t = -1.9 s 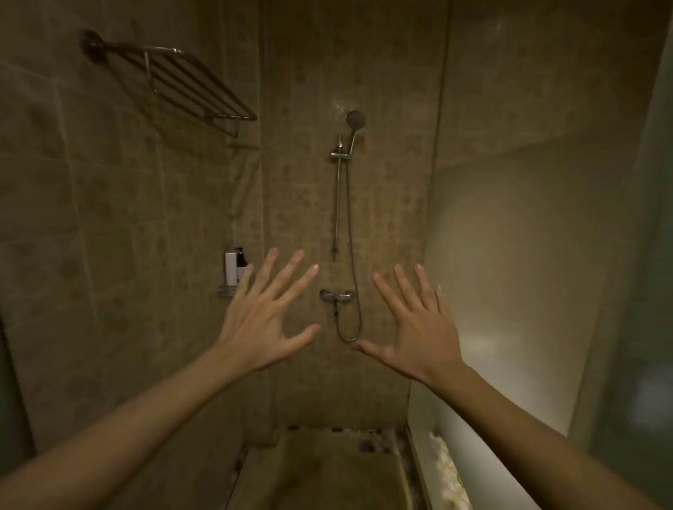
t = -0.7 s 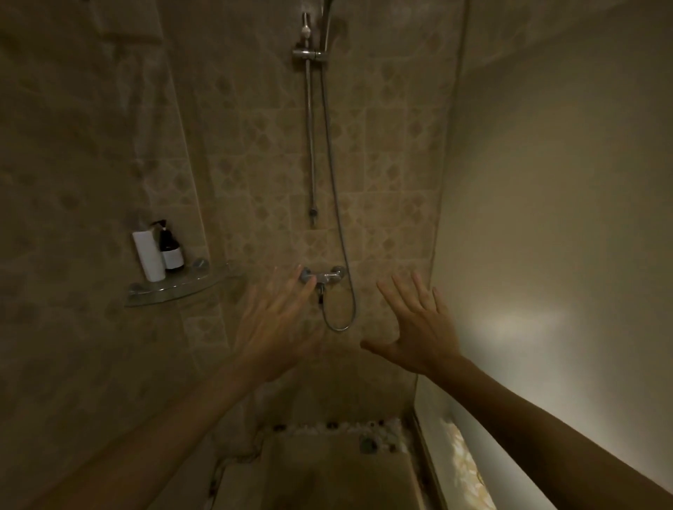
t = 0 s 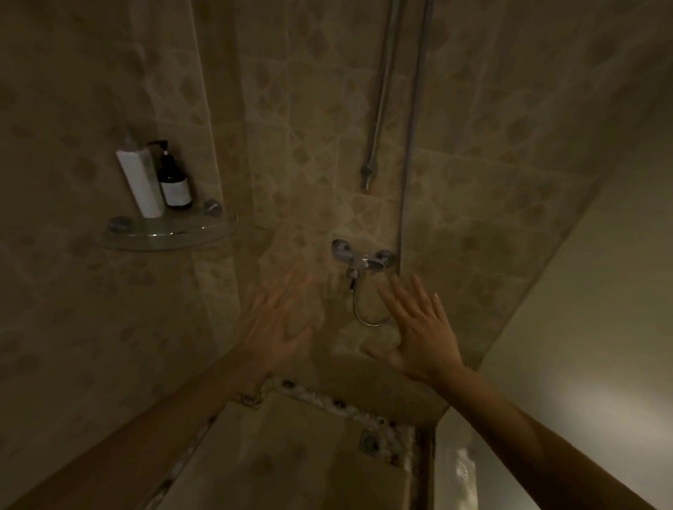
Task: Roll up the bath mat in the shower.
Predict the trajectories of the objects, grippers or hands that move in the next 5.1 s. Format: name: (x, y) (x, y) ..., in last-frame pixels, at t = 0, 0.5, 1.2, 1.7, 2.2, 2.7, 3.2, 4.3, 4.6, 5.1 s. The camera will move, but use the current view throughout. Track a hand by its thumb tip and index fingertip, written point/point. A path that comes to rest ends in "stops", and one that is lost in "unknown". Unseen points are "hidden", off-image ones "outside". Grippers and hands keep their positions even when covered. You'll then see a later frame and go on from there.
left hand: (316, 323)/(305, 271) (215, 307)/(188, 281) (98, 452)/(23, 479) outside outside outside outside outside outside outside
right hand: (362, 343)/(384, 278) (247, 317)/(240, 274) (133, 412)/(74, 401) outside outside outside outside outside outside outside

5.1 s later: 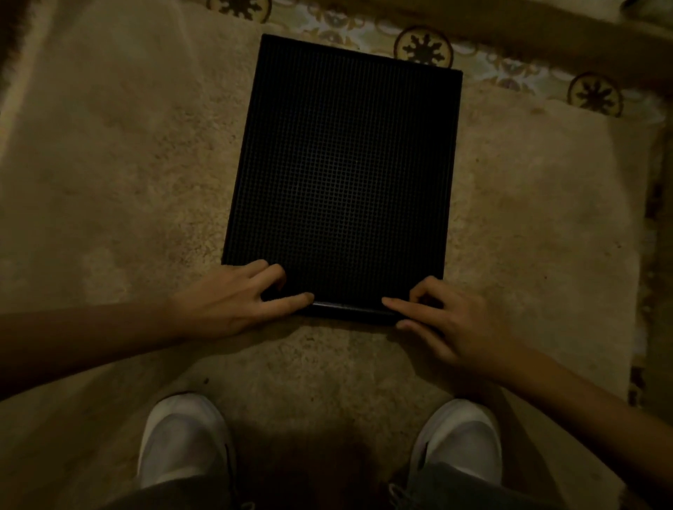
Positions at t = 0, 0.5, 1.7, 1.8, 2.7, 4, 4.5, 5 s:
black rubber bath mat: (344, 181) (346, 175) (346, 163) (346, 163) (349, 148) (354, 119) (358, 108) (360, 101)
left hand: (274, 305)/(309, 288) (292, 298)/(319, 268) (322, 271)/(320, 239) (331, 260)/(314, 242) (347, 188)/(326, 192) (346, 113)/(326, 119) (344, 102)/(329, 91) (354, 88)/(332, 70)
right hand: (404, 318)/(388, 290) (409, 295)/(394, 281) (367, 249)/(374, 241) (370, 239)/(374, 238) (371, 194)/(382, 198) (389, 116)/(395, 128) (392, 85)/(399, 99) (394, 59)/(401, 76)

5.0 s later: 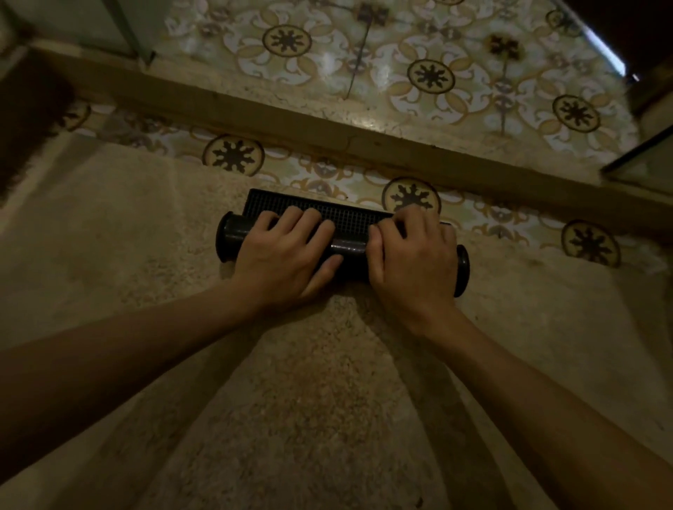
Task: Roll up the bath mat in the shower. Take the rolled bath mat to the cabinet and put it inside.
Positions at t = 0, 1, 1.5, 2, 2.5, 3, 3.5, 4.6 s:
black rubber bath mat: (347, 246) (349, 207) (348, 222) (345, 237) (387, 234) hidden hidden hidden
left hand: (337, 251)/(316, 227) (330, 236)/(338, 180) (321, 243)/(330, 194) (310, 246)/(327, 196) (291, 271)/(339, 172) unknown
right hand: (379, 226)/(387, 235) (351, 244)/(375, 195) (363, 249)/(376, 205) (357, 261)/(377, 219) (452, 313)/(459, 213) unknown

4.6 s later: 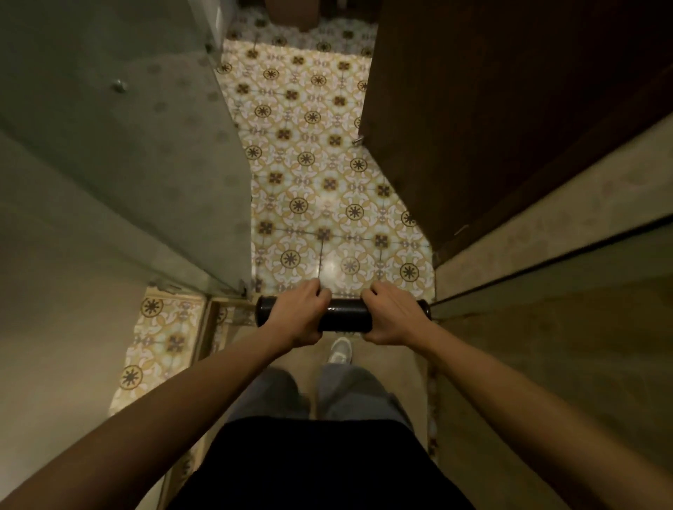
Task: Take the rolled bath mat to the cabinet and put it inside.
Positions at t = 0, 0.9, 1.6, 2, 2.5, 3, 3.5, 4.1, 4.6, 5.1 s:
black rubber bath mat: (343, 314) (320, 103) outside outside outside outside outside outside outside outside
left hand: (315, 334)/(320, 303) (304, 114)/(303, 98) (276, 8)/outside outside outside outside outside outside outside outside
right hand: (362, 332)/(365, 302) (336, 113)/(336, 95) (303, 5)/outside outside outside outside outside outside outside outside

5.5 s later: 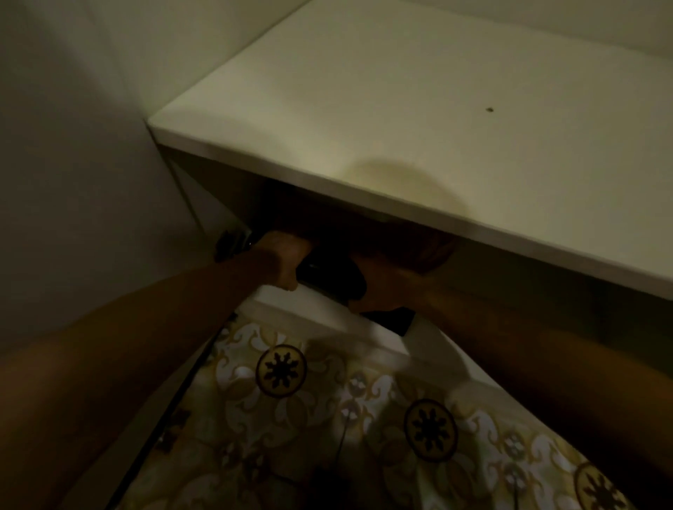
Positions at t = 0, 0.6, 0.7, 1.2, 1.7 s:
left hand: (296, 284)/(306, 256) (292, 279)/(314, 237) (289, 278)/(312, 235) (293, 298)/(324, 242) (302, 300)/(328, 235)
right hand: (348, 308)/(349, 246) (370, 294)/(348, 266) (376, 307)/(359, 253) (376, 334)/(364, 257) (369, 328)/(359, 256)

